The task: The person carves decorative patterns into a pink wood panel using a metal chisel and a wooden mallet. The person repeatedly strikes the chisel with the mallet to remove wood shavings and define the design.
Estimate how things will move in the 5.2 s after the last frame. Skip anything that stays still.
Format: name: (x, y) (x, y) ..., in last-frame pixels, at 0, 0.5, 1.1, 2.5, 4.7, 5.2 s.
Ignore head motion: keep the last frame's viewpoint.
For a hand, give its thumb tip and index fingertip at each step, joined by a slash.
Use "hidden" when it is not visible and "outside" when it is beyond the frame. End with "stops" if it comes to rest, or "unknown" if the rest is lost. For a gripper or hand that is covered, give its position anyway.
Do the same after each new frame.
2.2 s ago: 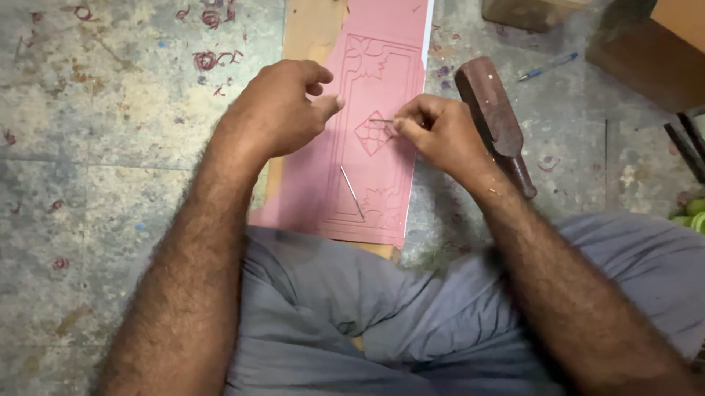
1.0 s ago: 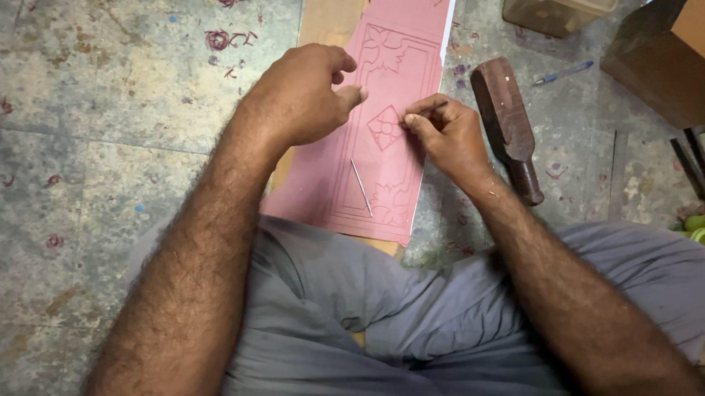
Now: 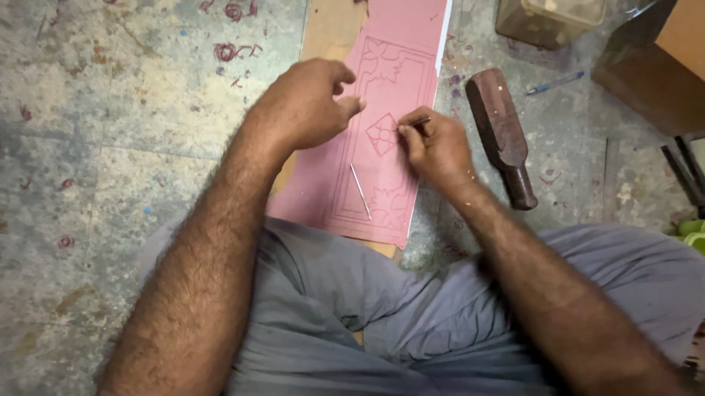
dark wooden mallet: (501, 133) (501, 133) (501, 133) (507, 138) (442, 42) (442, 50)
thin metal chisel: (413, 124) (414, 121) (410, 126) (318, 154) (372, 104) (375, 108)
left hand: (358, 105)/(347, 78) (359, 102)/(348, 75) (356, 151)/(342, 139) (306, 160)/(294, 151) (369, 93)/(378, 89) (368, 92)/(377, 91)
right hand: (404, 128)/(403, 127) (405, 125)/(405, 123) (401, 130)/(402, 126) (499, 135)/(527, 125) (445, 70)/(443, 25) (443, 74)/(445, 23)

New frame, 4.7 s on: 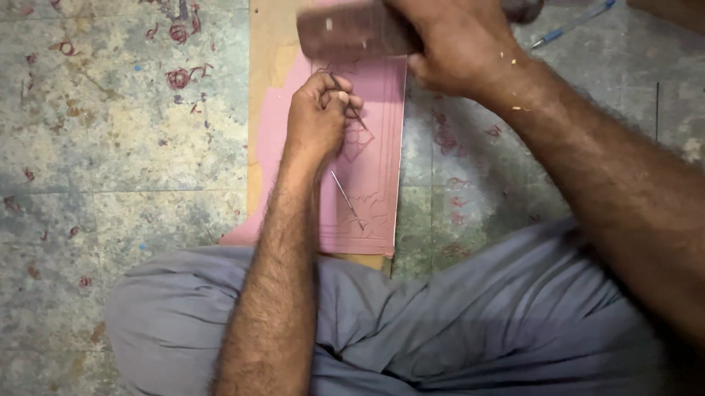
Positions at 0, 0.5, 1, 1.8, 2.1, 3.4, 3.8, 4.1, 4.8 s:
dark wooden mallet: (397, 24) (401, 32) (401, 33) (390, 38) (395, 18) stops
thin metal chisel: (349, 106) (353, 109) (353, 111) (321, 120) (325, 115) (381, 101) (382, 90) (385, 99) (382, 89)
left hand: (344, 96)/(350, 89) (343, 95)/(352, 92) (344, 96)/(351, 95) (306, 99)/(316, 102) (331, 108)/(334, 108) unknown
right hand: (402, 54)/(382, 9) (402, 59)/(383, 6) (400, 63)/(384, 5) (380, 81)/(368, 54) (338, 129)/(333, 124) (372, 102)/(381, 101) (370, 92)/(380, 91) (372, 98)/(384, 97) (369, 92)/(380, 92)

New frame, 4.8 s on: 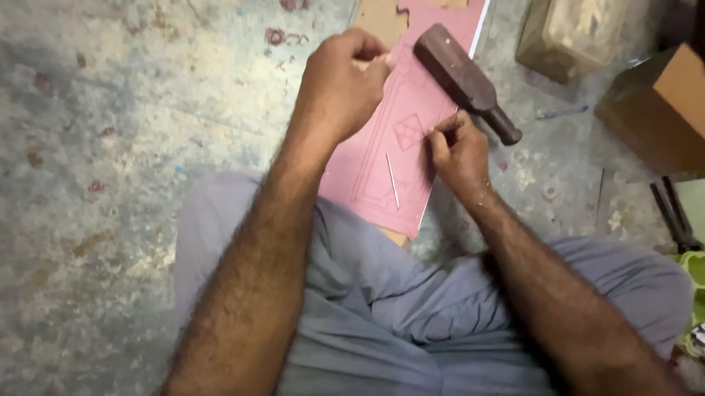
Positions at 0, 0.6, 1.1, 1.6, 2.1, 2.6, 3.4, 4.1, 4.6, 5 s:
thin metal chisel: (444, 128) (452, 128) (513, 130) (535, 122) (523, 127) (513, 123) (521, 129) (411, 176) (395, 195) (395, 195)
left hand: (393, 52)/(386, 50) (394, 74)/(386, 69) (427, 184)/(419, 134) (441, 194)/(433, 159) (435, 174)/(421, 129) (437, 180)/(421, 145) (423, 165)/(399, 123) (337, 105)/(305, 85) (347, 154)/(326, 148) (365, 156)/(367, 152)
right hand: (432, 126)/(441, 129) (433, 129)/(441, 126) (467, 126)/(474, 120) (467, 125)/(473, 123) (460, 122)/(466, 121) (457, 121)/(458, 125) (462, 120)/(462, 126) (365, 173)/(368, 170) (415, 147)/(422, 147) (446, 122)/(459, 122)

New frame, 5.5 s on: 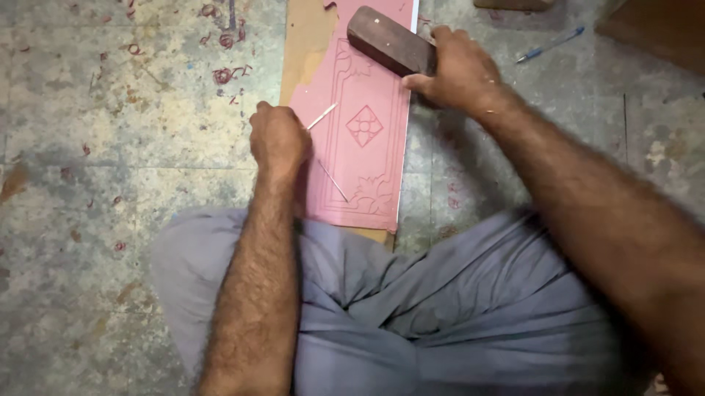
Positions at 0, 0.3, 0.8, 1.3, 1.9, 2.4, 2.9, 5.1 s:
dark wooden mallet: (412, 52) (418, 52) (431, 29) (415, 29) (412, 32) (387, 43) (366, 60) (356, 39)
shiny thin metal chisel: (315, 121) (296, 103) (306, 103) (298, 112) (303, 106) (327, 114) stops
left hand: (295, 126)/(294, 124) (288, 126)/(285, 118) (290, 121)/(279, 109) (294, 119)/(287, 115) (304, 116)/(306, 110) (331, 112)/(325, 103) (328, 109)/(328, 112) (333, 125)/(330, 125)
right hand: (408, 87)/(437, 51) (409, 85)/(443, 43) (410, 55)/(440, 29) (397, 63)/(427, 19) (394, 58)/(421, 14) (388, 70)/(400, 30) (380, 73)/(359, 34) (371, 63)/(374, 20)

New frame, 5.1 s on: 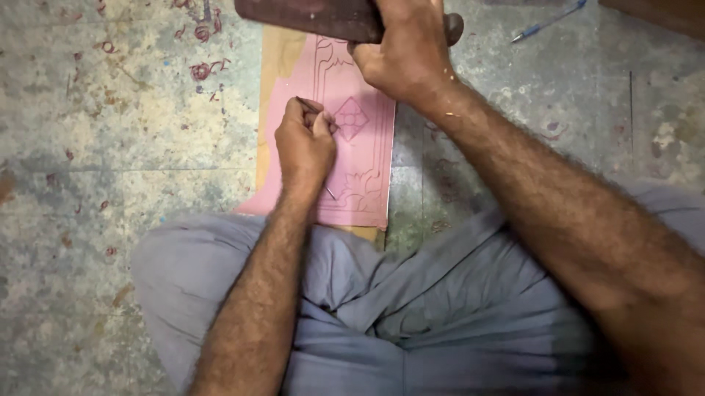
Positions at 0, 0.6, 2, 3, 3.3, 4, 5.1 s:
dark wooden mallet: (347, 15) (375, 73) (376, 73) (371, 43) (370, 45) (382, 45) (390, 58)
shiny thin metal chisel: (315, 110) (323, 107) (327, 112) (321, 100) (334, 106) (311, 104) (338, 113)
left hand: (324, 113)/(321, 113) (330, 111)/(328, 105) (332, 114)/(331, 108) (325, 100)/(329, 102) (333, 105)/(336, 111) (322, 106)/(323, 106) (338, 116)/(338, 116)
right hand: (361, 45)/outside (386, 98)/(380, 46) (390, 97)/(382, 51) (375, 67)/(351, 15) (379, 67)/(355, 16) (388, 75)/(374, 15) (393, 82)/(385, 39)

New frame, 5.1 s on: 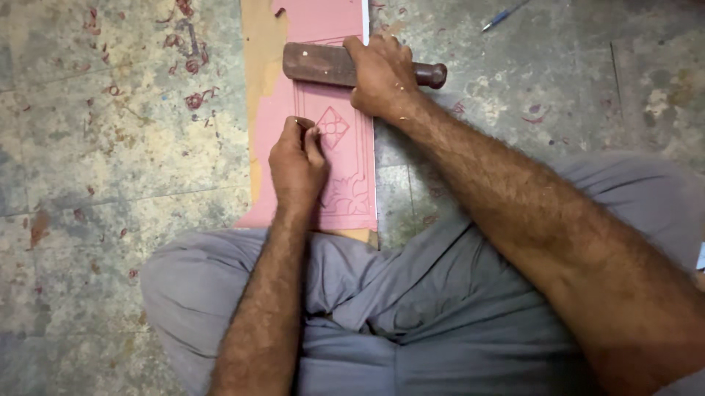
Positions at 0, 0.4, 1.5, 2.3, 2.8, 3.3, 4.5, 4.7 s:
dark wooden mallet: (357, 67) (358, 66) (358, 68) (311, 56) stops
thin metal chisel: (322, 202) (322, 202) (322, 202) (322, 202) (357, 162) (377, 123) (342, 128) (344, 127)
shiny thin metal chisel: (308, 126) (302, 125) (309, 128) (125, 79) (155, 84) (158, 86) (161, 78) (167, 81)
left hand: (309, 129)/(310, 130) (304, 126)/(306, 126) (309, 131)/(309, 131) (136, 76)/(136, 76) (132, 71)/(147, 73) (133, 71)/(148, 74) (141, 62)/(153, 66) (146, 67)/(153, 66)
right hand: (363, 89)/(350, 50) (365, 91)/(354, 49) (365, 93)/(355, 51) (291, 168)/(307, 158) (350, 150)/(362, 131) (373, 112)/(378, 109) (331, 135)/(338, 128) (334, 135)/(341, 130)

